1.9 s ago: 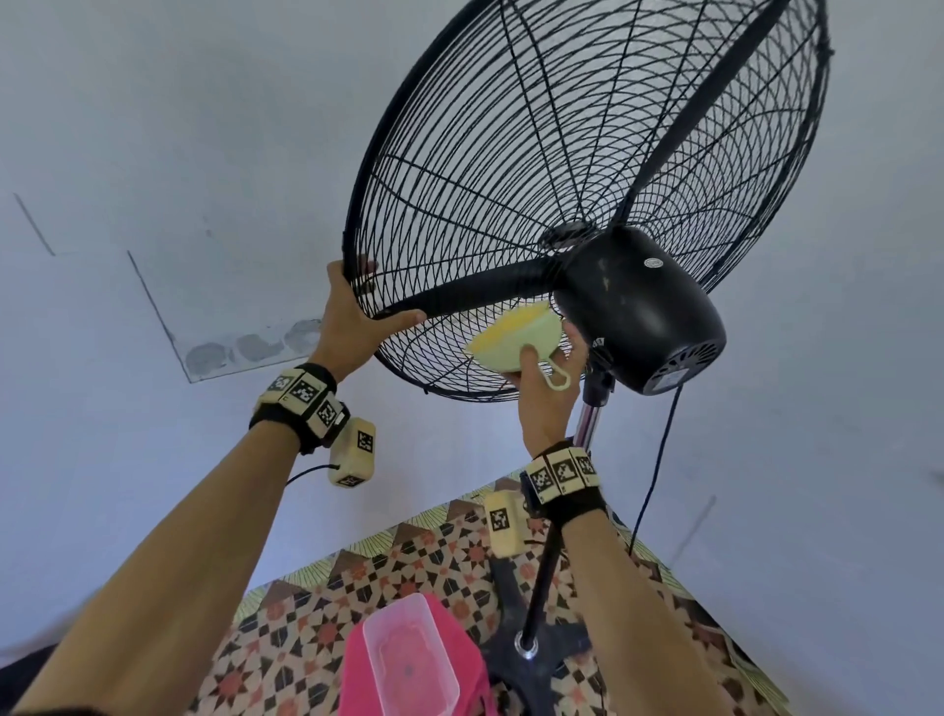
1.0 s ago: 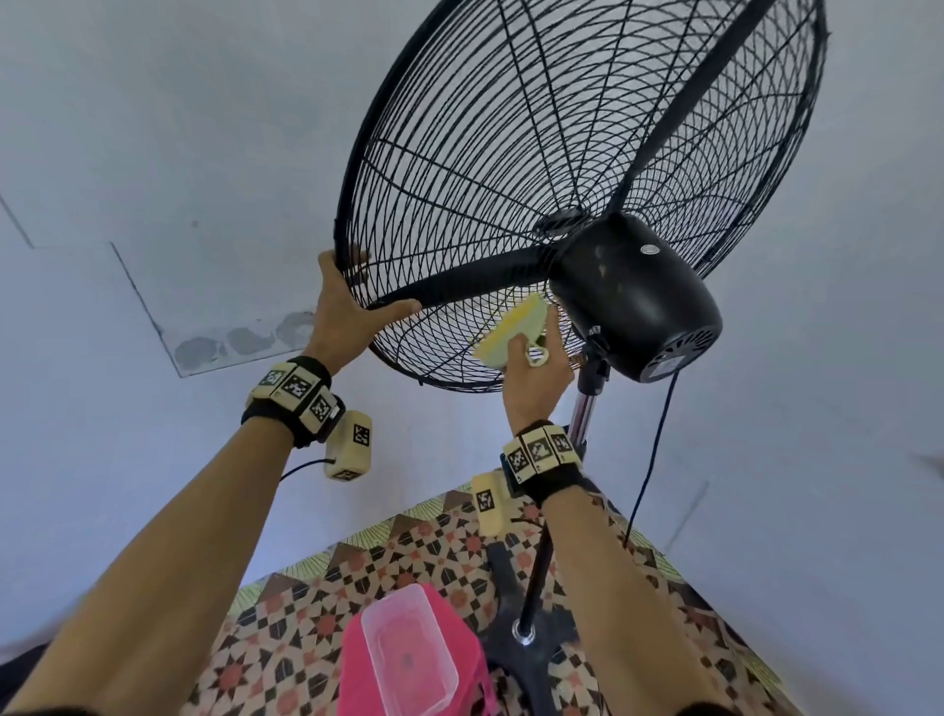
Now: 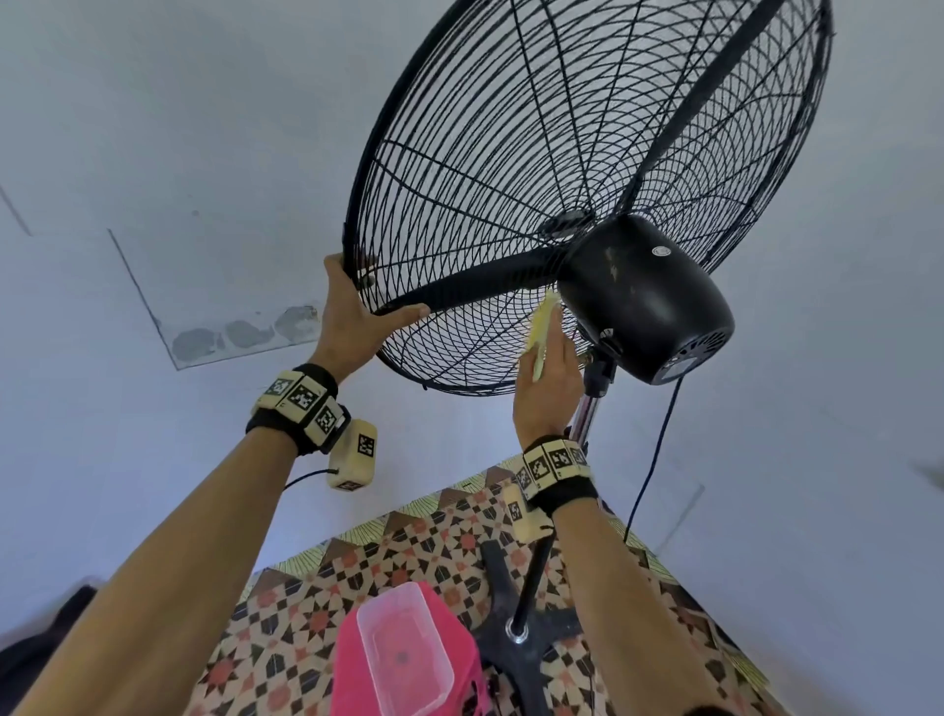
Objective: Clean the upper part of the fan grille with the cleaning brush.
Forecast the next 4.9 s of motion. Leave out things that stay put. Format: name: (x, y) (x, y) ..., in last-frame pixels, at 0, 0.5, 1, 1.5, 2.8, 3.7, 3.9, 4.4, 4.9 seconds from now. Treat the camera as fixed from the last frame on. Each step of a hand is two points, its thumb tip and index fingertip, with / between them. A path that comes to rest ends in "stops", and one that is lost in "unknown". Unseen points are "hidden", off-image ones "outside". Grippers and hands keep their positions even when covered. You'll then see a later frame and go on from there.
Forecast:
pale green hand brush with yellow bristles: (541, 329) (548, 311) (544, 310) (533, 327) (518, 347) (505, 361) (509, 352) (474, 383) (493, 377)
left hand: (422, 307)/(361, 265) (425, 308)/(364, 264) (422, 309)/(361, 268) (420, 312)/(360, 272) (421, 311)/(361, 269) (426, 338)/(379, 297) (426, 337)/(380, 298) (424, 344)/(376, 301) (426, 344)/(381, 306)
right hand: (536, 343)/(560, 308) (547, 332)/(570, 297) (536, 334)/(558, 296) (531, 347)/(551, 314) (534, 351)/(557, 331) (521, 377)/(545, 364) (517, 376)/(543, 365) (490, 401)/(515, 386) (502, 402)/(531, 388)

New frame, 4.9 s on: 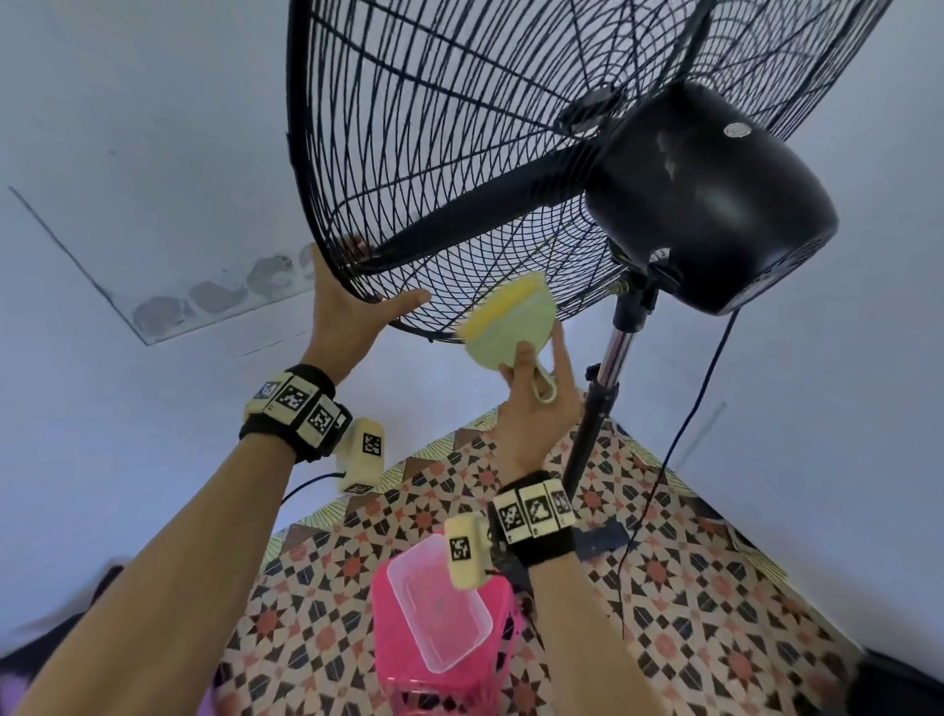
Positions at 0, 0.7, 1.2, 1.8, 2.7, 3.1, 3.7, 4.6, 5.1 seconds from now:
pale green hand brush with yellow bristles: (510, 323) (462, 360) (464, 355) (420, 372) (447, 369) (429, 369) (475, 381) (461, 364) (424, 374)
left hand: (423, 291)/(360, 248) (420, 289)/(357, 249) (422, 292)/(354, 245) (420, 296)/(353, 249) (419, 297)/(356, 258) (421, 299)/(356, 254) (422, 294)/(356, 248) (439, 320)/(391, 292) (440, 316)/(390, 286)
right hand: (525, 353)/(557, 332) (478, 385)/(504, 363) (478, 385)/(485, 370) (411, 397)/(410, 400) (431, 394)/(430, 391) (416, 395)/(407, 401) (458, 408)/(451, 407) (436, 388)/(434, 389) (415, 402)/(412, 392)

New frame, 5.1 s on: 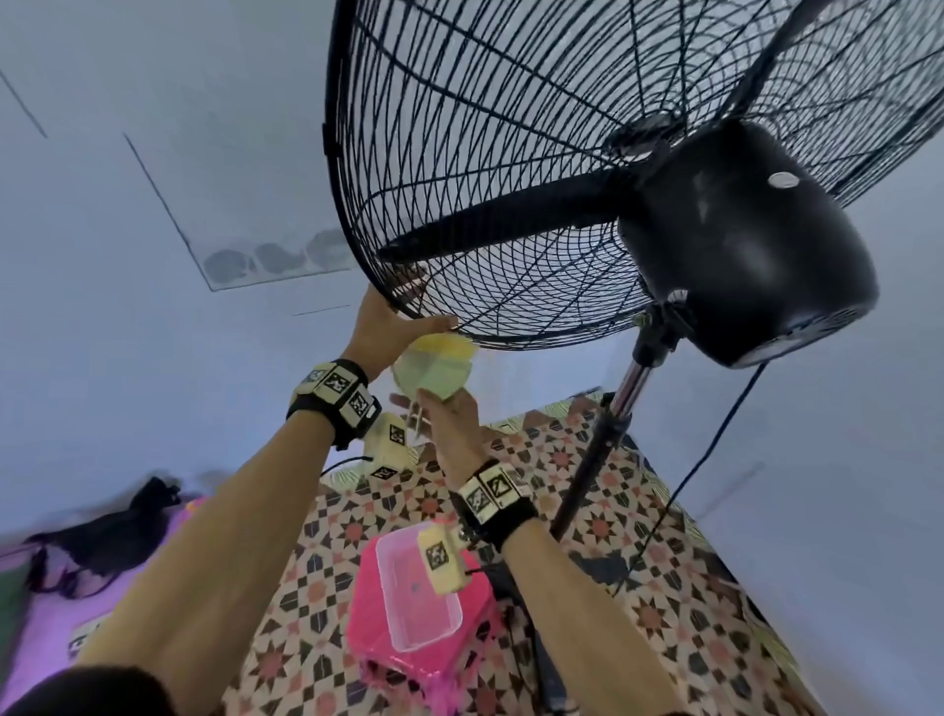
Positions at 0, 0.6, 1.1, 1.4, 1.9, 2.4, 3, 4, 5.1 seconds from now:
pale green hand brush with yellow bristles: (434, 366) (498, 374) (511, 374) (475, 358) (504, 354) (525, 361) (555, 325) (548, 324) (564, 302)
left hand: (455, 314)/(419, 277) (455, 318)/(418, 277) (453, 320)/(414, 278) (455, 317)/(410, 273) (457, 319)/(412, 276) (456, 319)/(411, 278) (471, 325)/(414, 288) (469, 327)/(388, 303) (468, 330)/(391, 301)
right hand: (420, 391)/(419, 381) (496, 400)/(496, 390) (510, 404)/(506, 399) (488, 390)/(481, 382) (522, 385)/(517, 367) (539, 385)/(539, 369) (561, 352)/(561, 337) (566, 357)/(566, 333) (579, 332)/(576, 319)

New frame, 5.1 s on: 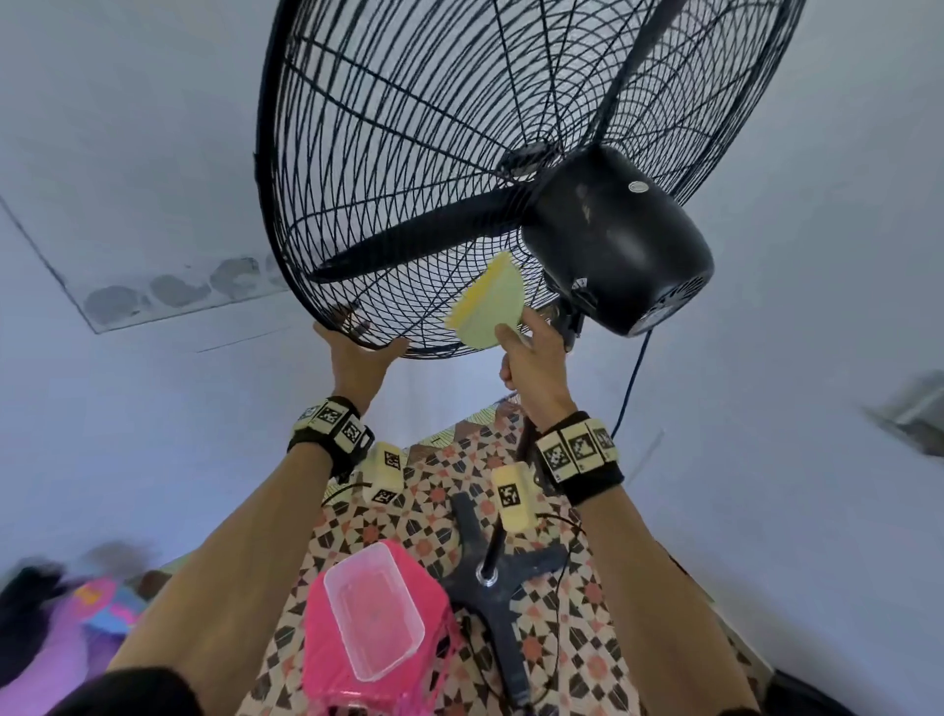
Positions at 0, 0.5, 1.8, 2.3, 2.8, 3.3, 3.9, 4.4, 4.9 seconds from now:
pale green hand brush with yellow bristles: (488, 303) (510, 299) (519, 276) (528, 294) (502, 316) (513, 311) (504, 317) (473, 358) (471, 365)
left hand: (402, 339)/(321, 320) (405, 339)/(317, 324) (421, 344)/(344, 337) (420, 344)/(344, 340) (420, 345)/(349, 340) (422, 346)/(348, 340) (426, 340)/(352, 330) (419, 345)/(352, 337) (416, 349)/(360, 333)
right hand: (505, 327)/(501, 316) (529, 326)/(529, 311) (509, 342)/(523, 295) (523, 341)/(534, 303) (509, 337)/(540, 296) (521, 336)/(551, 295) (510, 343)/(540, 307) (484, 380)/(502, 346) (484, 392)/(499, 356)

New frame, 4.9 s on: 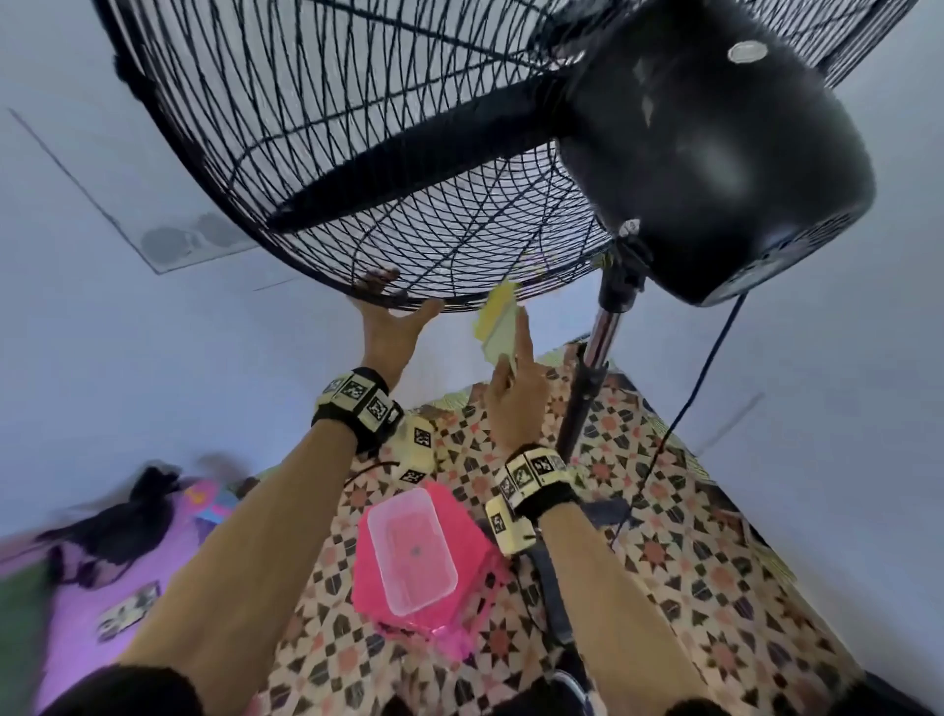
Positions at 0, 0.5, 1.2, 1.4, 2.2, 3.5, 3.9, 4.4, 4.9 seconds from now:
pale green hand brush with yellow bristles: (497, 323) (496, 333) (489, 345) (483, 349) (485, 356) (542, 314) (544, 313) (549, 307) (519, 316)
left hand: (436, 301)/(376, 281) (437, 302)/(377, 283) (439, 302)/(374, 285) (437, 304)/(375, 287) (433, 304)/(371, 289) (469, 302)/(417, 288) (464, 304)/(420, 295) (461, 308)/(421, 294) (467, 299)/(420, 290)
right hand: (511, 357)/(533, 314) (505, 365)/(527, 319) (486, 359)/(481, 370) (476, 366)/(474, 384) (477, 378)/(472, 405) (517, 328)/(512, 334) (519, 329)/(519, 334) (519, 317)/(520, 324) (508, 333)/(510, 329)

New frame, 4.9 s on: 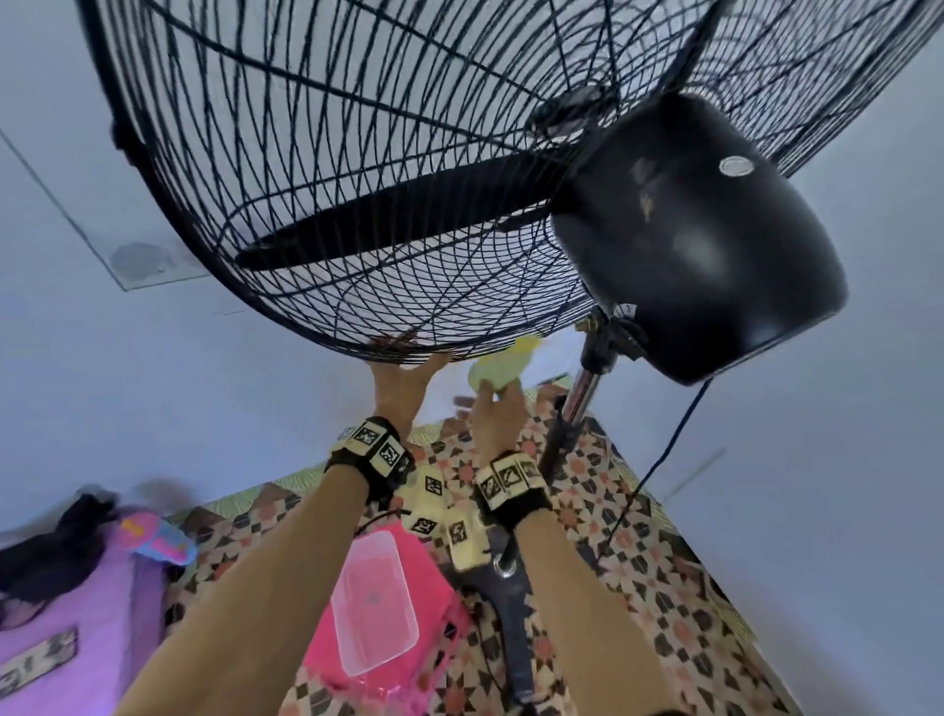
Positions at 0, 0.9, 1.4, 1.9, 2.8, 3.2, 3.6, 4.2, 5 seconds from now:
pale green hand brush with yellow bristles: (501, 366) (522, 353) (489, 369) (499, 364) (545, 335) (531, 329) (555, 312) (545, 297) (565, 293)
left hand: (453, 347)/(404, 333) (461, 353)/(425, 335) (452, 347)/(450, 351) (473, 359)/(462, 348) (467, 358)/(452, 350) (469, 356)/(452, 349) (467, 358)/(452, 353) (462, 354)/(450, 352) (463, 350)/(445, 343)
right hand: (490, 382)/(492, 377) (508, 381)/(508, 371) (491, 399)/(492, 390) (500, 392)/(496, 387) (531, 363)/(531, 355) (514, 359)/(525, 349) (539, 351)/(549, 327) (533, 337)/(538, 318) (536, 345)/(574, 303)

